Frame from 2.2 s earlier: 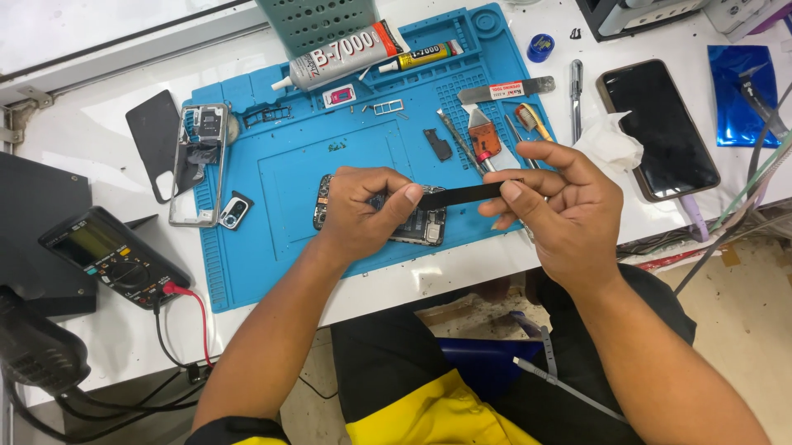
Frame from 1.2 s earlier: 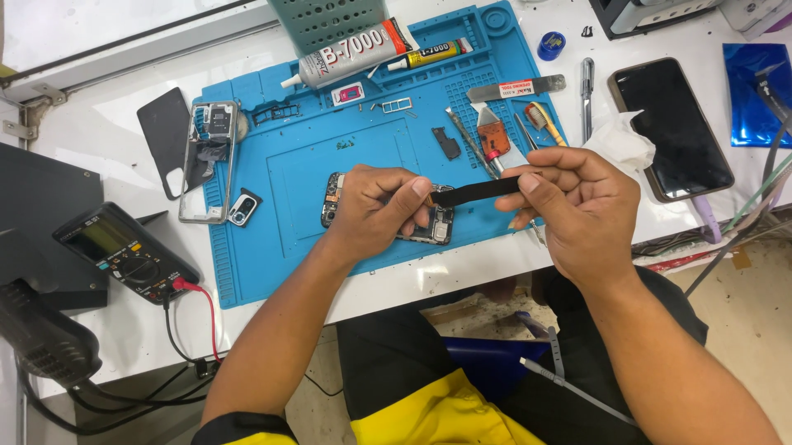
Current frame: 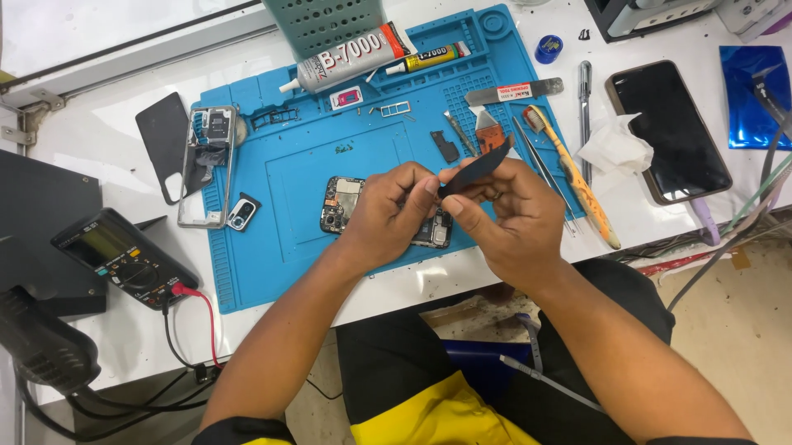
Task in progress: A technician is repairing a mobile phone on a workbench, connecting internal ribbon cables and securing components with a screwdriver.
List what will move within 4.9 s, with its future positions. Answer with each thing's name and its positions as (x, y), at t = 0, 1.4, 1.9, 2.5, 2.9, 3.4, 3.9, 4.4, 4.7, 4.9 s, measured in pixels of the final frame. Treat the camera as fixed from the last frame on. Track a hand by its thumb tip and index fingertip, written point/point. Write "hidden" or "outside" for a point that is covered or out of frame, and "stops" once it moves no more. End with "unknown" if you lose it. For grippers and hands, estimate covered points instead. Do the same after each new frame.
black ribbon flex cable: (476, 169) (388, 195) (408, 173) (416, 162) (328, 168) (311, 178) (304, 176) (297, 165) (347, 157) (382, 177)
left hand: (435, 182)/(437, 200) (341, 195)/(325, 178) (343, 194)/(345, 192) (344, 205)/(351, 195) (336, 208)/(311, 188) (331, 201)/(295, 201) (322, 197)/(291, 199) (290, 179)/(269, 182) (280, 141)/(308, 176) (319, 162)/(339, 184)
right hand: (450, 198)/(463, 167) (418, 203)/(403, 200) (431, 187)/(423, 175) (430, 179)/(423, 160) (355, 160)/(336, 159) (336, 161)/(327, 169) (331, 160)/(327, 172) (329, 149)/(324, 163) (377, 158)/(355, 155) (405, 179)/(388, 172)

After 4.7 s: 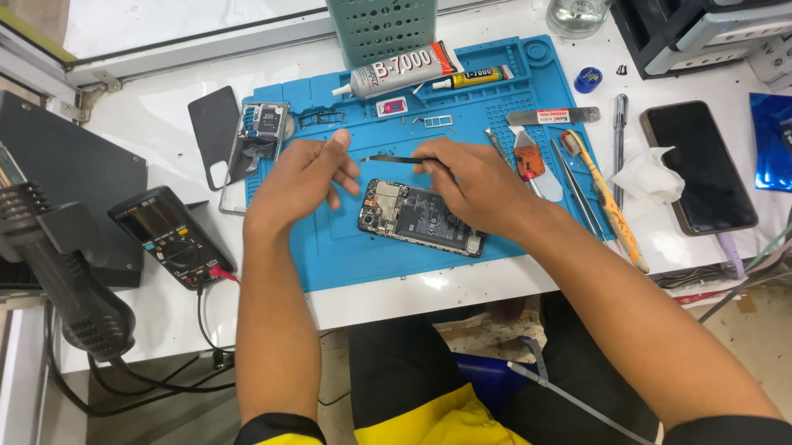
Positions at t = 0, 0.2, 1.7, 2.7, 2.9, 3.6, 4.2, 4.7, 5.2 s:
black ribbon flex cable: (402, 159) (432, 181) (435, 203) stops
left hand: (341, 138)/(358, 174) (376, 161)/(390, 184) (387, 196)/(377, 175) (389, 201)/(377, 177) stops
right hand: (431, 163)/(410, 159) (454, 186)/(439, 177) (453, 208)/(440, 206) stops

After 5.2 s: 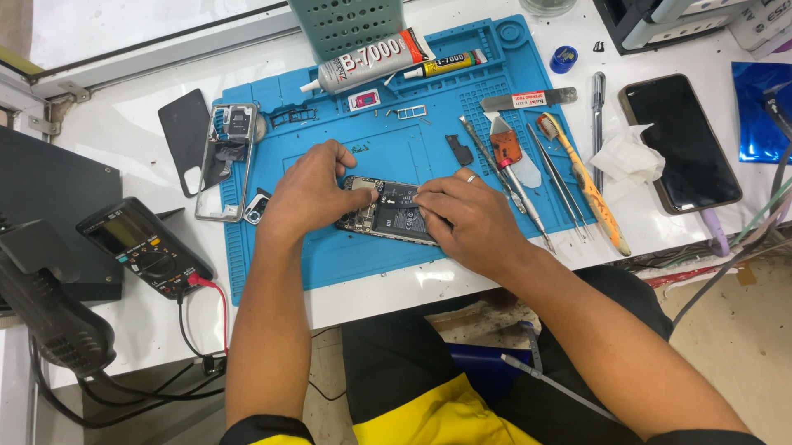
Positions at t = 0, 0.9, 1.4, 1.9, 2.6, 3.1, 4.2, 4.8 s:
right hand: (424, 206)/(416, 203) (425, 202)/(416, 198) (422, 204)/(415, 200) (424, 206)/(416, 201) (436, 211)/(424, 194) (484, 210)/(459, 180) (485, 211)/(459, 204) (483, 209)/(457, 206)

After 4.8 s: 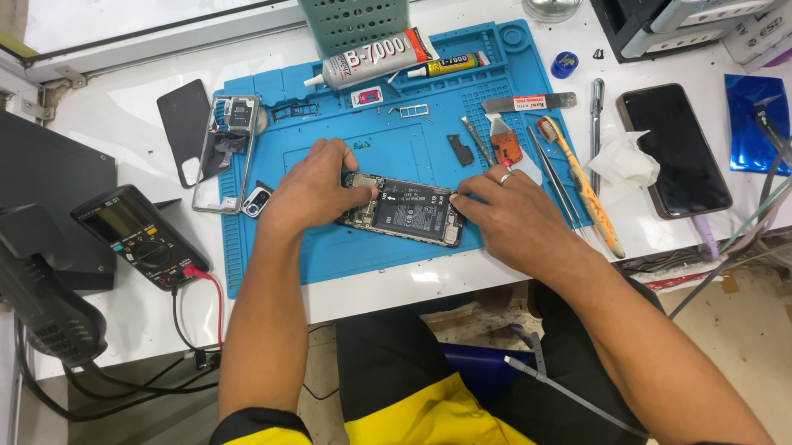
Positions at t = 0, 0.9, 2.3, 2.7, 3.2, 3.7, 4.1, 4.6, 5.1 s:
small black plastic cover plate: (460, 150) (460, 150) (460, 150) (460, 150) (460, 150) (460, 150) (458, 146) (469, 152) (452, 219)
left hand: (366, 196)/(351, 173) (359, 190)/(349, 170) (367, 189)/(350, 165) (368, 189)/(351, 165) (370, 189)/(349, 167) (376, 179)/(359, 160) (377, 158)/(371, 158) (355, 127)/(353, 136) (344, 114)/(357, 123)
right hand: (482, 209)/(456, 205) (483, 205)/(456, 201) (478, 218)/(457, 204) (481, 216)/(457, 203) (493, 210)/(472, 199) (512, 180)/(502, 173) (466, 156)/(468, 145) (471, 165)/(473, 144) (461, 207)/(448, 196)

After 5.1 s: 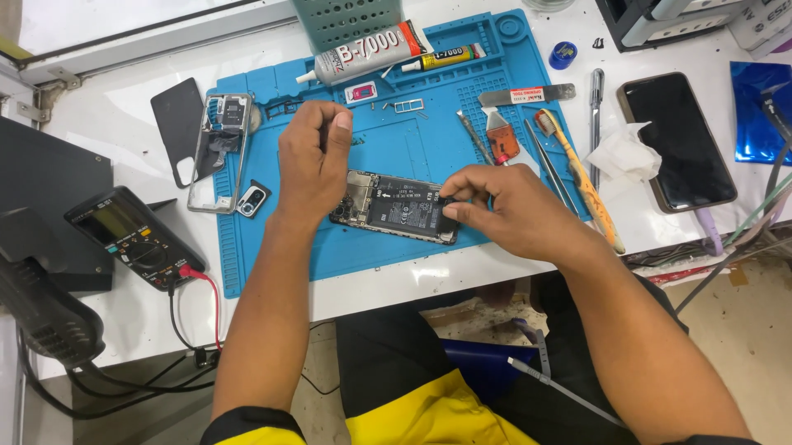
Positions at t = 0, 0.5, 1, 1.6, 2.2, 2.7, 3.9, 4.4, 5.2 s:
silver screwdriver with red cap: hidden hidden hidden hidden hidden hidden (531, 184) (526, 190) (537, 154)
left hand: (334, 110)/(349, 119) (334, 111)/(351, 117) (334, 110)/(350, 116) (335, 111)/(349, 116) (336, 111)/(349, 115) (338, 111)/(350, 116) (404, 134)/(404, 132) (428, 136)/(427, 149) (463, 164)/(465, 168)
right hand: (456, 203)/(443, 192) (455, 213)/(439, 203) (459, 210)/(444, 200) (459, 214)/(445, 199) (458, 232)/(451, 197) (457, 232)/(453, 207) (527, 174)/(509, 153) (541, 202)/(540, 184) (536, 156)/(559, 119)

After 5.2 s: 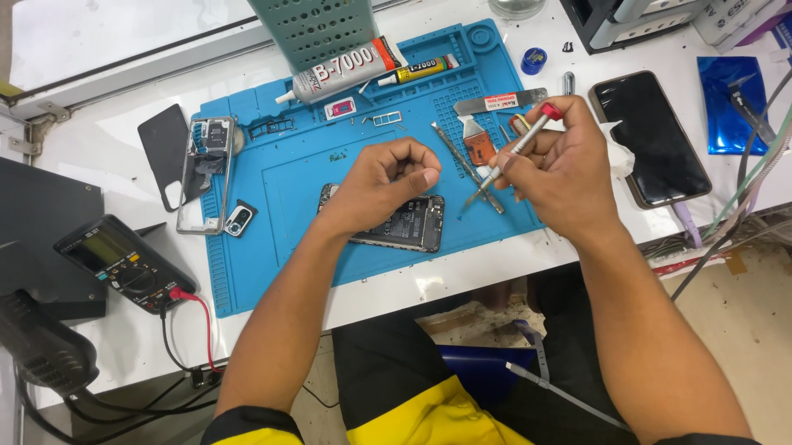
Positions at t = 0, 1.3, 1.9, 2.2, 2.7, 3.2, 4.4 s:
silver screwdriver with red cap: (506, 159) (500, 149) (495, 155) (495, 156) (466, 184) (460, 187) (439, 195)
tiny screw: hidden (435, 168) (431, 170) (431, 176) (433, 215) (434, 218) hidden
left hand: (437, 173)/(439, 176) (425, 159)/(435, 183) (420, 163)/(431, 186) (412, 153)/(437, 171) (427, 215)/(434, 201) stops
right hand: (506, 161)/(526, 124) (500, 146)/(519, 138) (492, 154)/(514, 148) (492, 157)/(513, 136) (461, 190)/(465, 132) (454, 195)/(450, 137) (424, 211)/(428, 169)

